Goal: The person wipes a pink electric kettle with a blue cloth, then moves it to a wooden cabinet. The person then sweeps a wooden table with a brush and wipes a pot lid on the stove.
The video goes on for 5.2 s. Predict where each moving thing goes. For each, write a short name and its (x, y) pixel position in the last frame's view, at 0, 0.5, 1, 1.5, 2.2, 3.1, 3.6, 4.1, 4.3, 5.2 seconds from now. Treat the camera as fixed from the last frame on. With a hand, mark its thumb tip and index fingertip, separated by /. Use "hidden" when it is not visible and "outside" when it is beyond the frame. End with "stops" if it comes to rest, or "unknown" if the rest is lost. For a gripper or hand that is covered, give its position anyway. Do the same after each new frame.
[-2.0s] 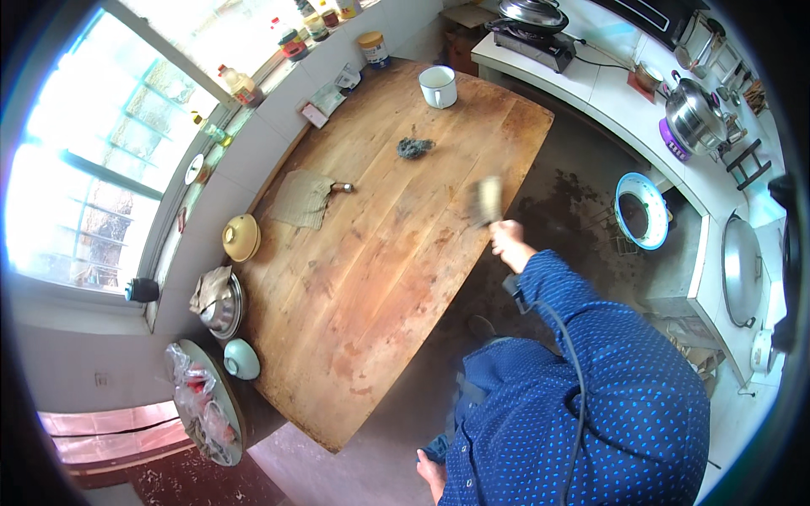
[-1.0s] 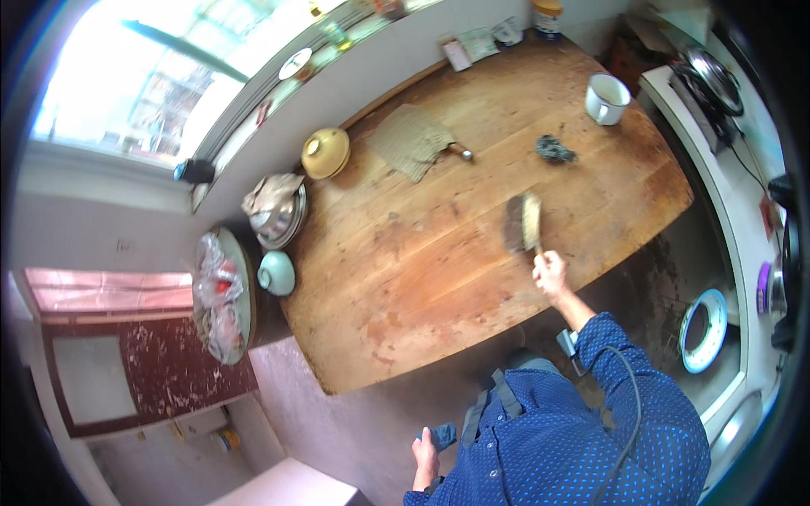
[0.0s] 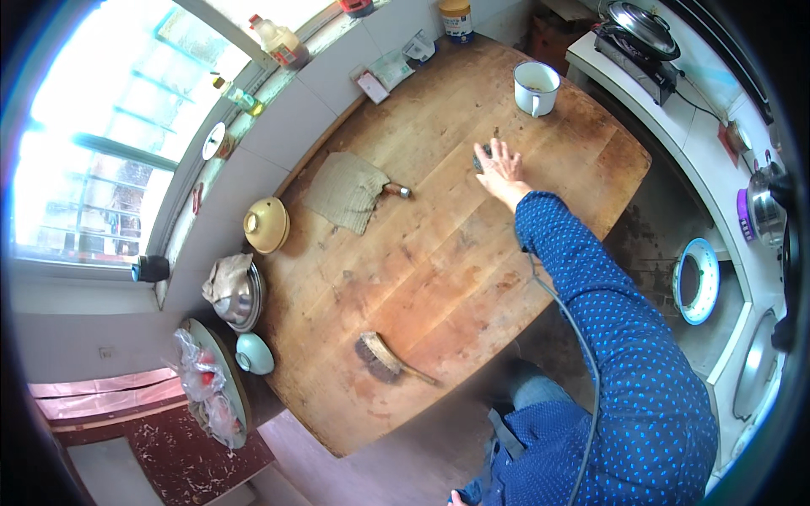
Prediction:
gray steel wool scrubber: (482, 158) (558, 262) (615, 472) (626, 486) (688, 418) (717, 294) hidden hidden hidden hidden
blue cloth: (462, 472) (445, 460) (471, 412) (530, 409) (568, 410) (648, 406) (658, 404) (695, 377) (703, 387) (727, 396)
left hand: (454, 475)/(461, 476) (430, 457)/(438, 455) (469, 419)/(473, 409) (528, 409)/(530, 402) (570, 412)/(568, 405) (647, 408)/(646, 404) (657, 405)/(656, 403) (688, 380)/(693, 374) (689, 389)/(696, 378) (687, 411)/(689, 409)
right hand: (481, 178)/(478, 150) (563, 276)/(566, 259) (620, 465)/(618, 464) (632, 486)/(629, 481) (691, 417)/(688, 419) (724, 296)/(719, 298) (721, 301)/(717, 303) (711, 364)/(702, 356) (714, 383)/(710, 381) (754, 377)/(751, 371)

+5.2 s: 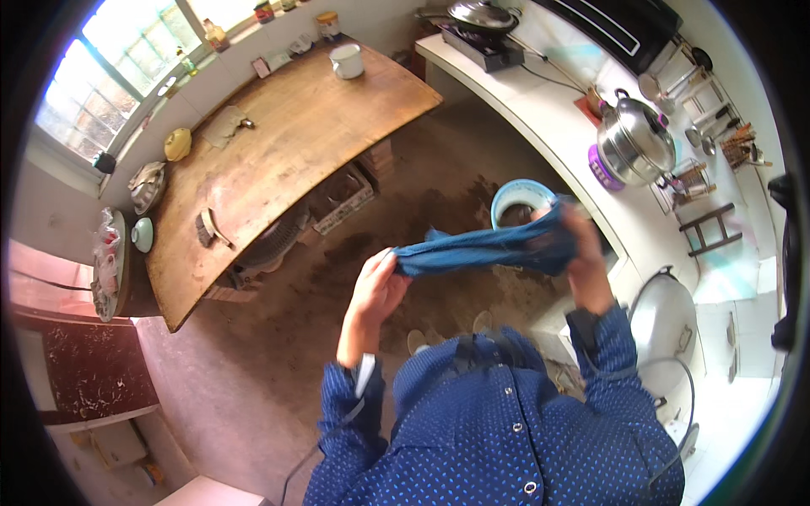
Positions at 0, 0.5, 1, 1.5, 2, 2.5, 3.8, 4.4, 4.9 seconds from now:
blue cloth: (481, 249) (453, 248) (468, 261) (484, 268) (483, 270) (484, 270) (406, 253) (476, 263) (456, 240)
steel pot lid with purple handle: (643, 134) (643, 134) (643, 134) (643, 134) (643, 134) (643, 134) (643, 134) (644, 129) (651, 111)
left hand: (403, 254)/(413, 259) (369, 246)/(379, 249) (375, 251)/(381, 259) (394, 254)/(387, 266) (404, 232)/(404, 239) (402, 257)/(405, 257) (410, 255)/(412, 256) (429, 247)/(425, 247) (445, 244)/(443, 244)
right hand: (529, 220)/(523, 218) (527, 223)/(524, 229) (537, 237)/(531, 237) (549, 258)/(549, 254) (565, 268)/(564, 261) (562, 265)/(570, 264) (670, 149)/(658, 156) (661, 124)/(654, 125) (677, 109)/(672, 109)

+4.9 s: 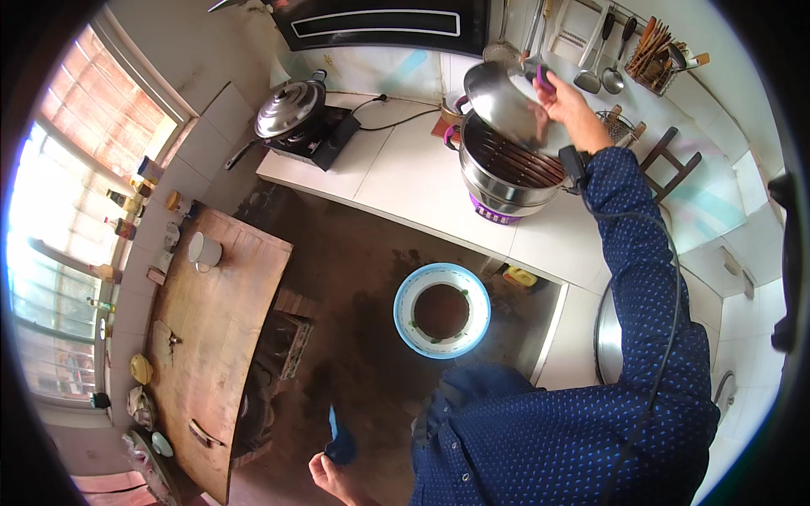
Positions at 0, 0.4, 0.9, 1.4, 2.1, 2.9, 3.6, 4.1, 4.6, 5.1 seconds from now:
blue cloth: (338, 440) (371, 434) (349, 436) (362, 433) (349, 434) (356, 444) (377, 409) (380, 452) (406, 442) (430, 424)
steel pot lid with purple handle: (511, 104) (517, 105) (517, 129) (518, 139) (511, 138) (514, 138) stops
left hand: (327, 452)/(328, 450) (333, 454)/(333, 451) (326, 448)/(325, 445) (327, 447)/(329, 445) (324, 445)/(325, 444) (332, 454)/(333, 453) (364, 405)/(366, 403) (332, 447)/(336, 444) (363, 452)/(362, 440) (390, 441)/(392, 429)
right hand: (545, 74)/(539, 77) (548, 74)/(542, 78) (531, 101)/(526, 109) (532, 111)/(524, 115) (530, 111)/(524, 118) (532, 112)/(526, 118) (395, 411)/(375, 380) (430, 439)/(429, 432) (443, 421)/(447, 418) (475, 407)/(483, 398)

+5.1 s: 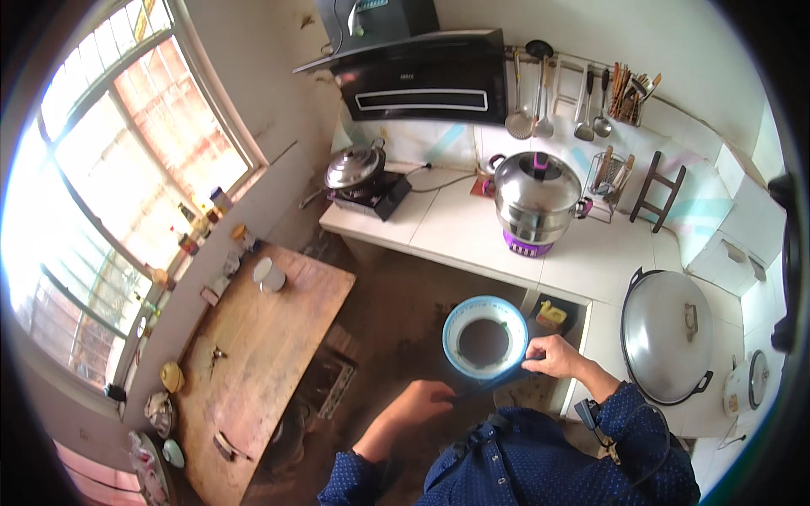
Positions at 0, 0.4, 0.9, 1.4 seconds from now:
blue cloth: (487, 386) (501, 364) (516, 296) (543, 155)
left hand: (451, 404)/(452, 394) (446, 361)/(449, 356) (443, 263)/(448, 264) (477, 128)/(480, 127)
right hand: (525, 366)/(531, 360) (552, 355)/(552, 348) (593, 299)/(594, 295) (602, 157)/(606, 155)

